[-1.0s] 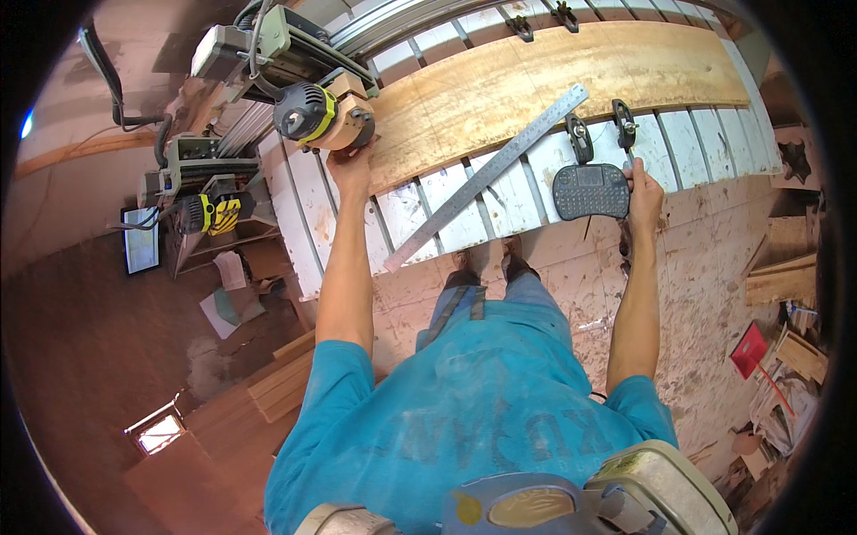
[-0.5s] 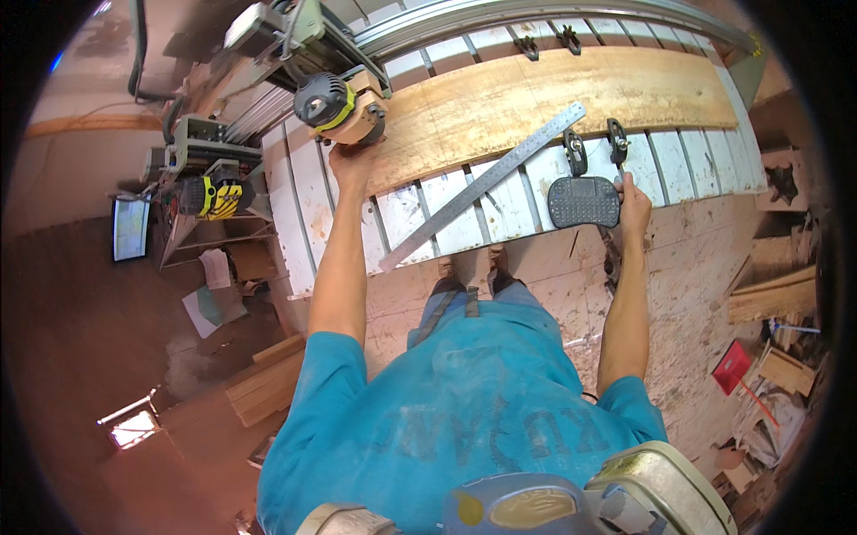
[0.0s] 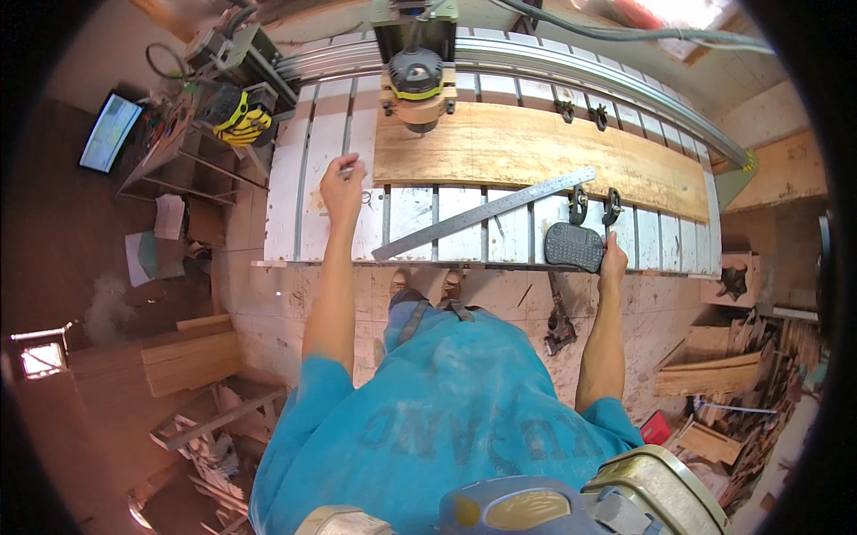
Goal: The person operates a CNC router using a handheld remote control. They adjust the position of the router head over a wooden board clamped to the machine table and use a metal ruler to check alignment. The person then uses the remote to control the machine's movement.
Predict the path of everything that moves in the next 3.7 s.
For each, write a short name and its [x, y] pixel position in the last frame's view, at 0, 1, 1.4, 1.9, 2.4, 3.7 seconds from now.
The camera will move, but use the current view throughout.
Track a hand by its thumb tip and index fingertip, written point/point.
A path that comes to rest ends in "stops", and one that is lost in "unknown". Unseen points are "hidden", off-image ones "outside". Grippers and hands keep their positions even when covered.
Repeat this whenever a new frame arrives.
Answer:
left hand: [360, 164]/[356, 159] [337, 370]/[329, 366] [311, 371]/[307, 366] [307, 388]/[303, 381] [297, 405]/[293, 398] [261, 361]/[262, 357]
right hand: [613, 231]/[600, 245] [577, 337]/[580, 346] [509, 397]/[521, 405] [426, 387]/[437, 384] [445, 462]/[454, 463] [449, 154]/[463, 140]

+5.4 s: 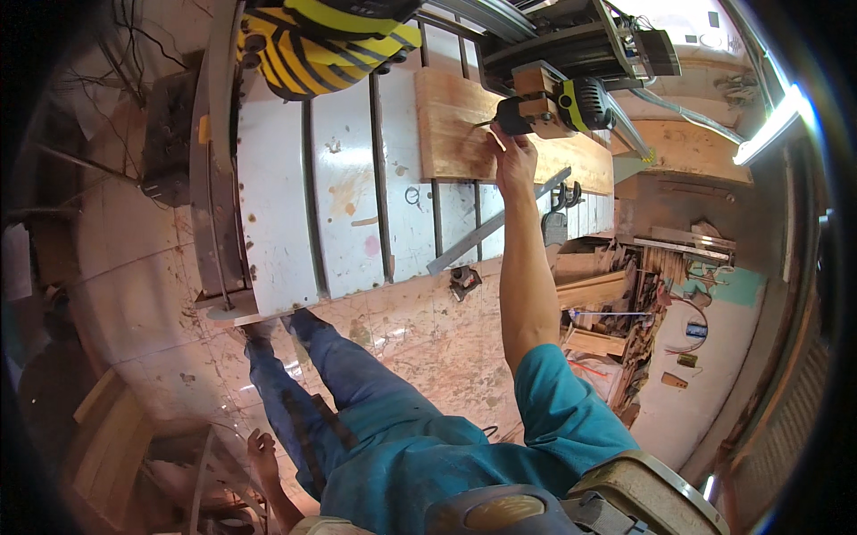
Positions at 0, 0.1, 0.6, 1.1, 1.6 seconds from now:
left hand: [266, 436]/[257, 430] [268, 437]/[261, 431] [271, 438]/[263, 432] [267, 438]/[259, 432] [248, 431]/[239, 423]
right hand: [497, 129]/[499, 122] [499, 129]/[501, 122] [502, 128]/[503, 121] [503, 128]/[503, 121] [337, 240]/[349, 205]

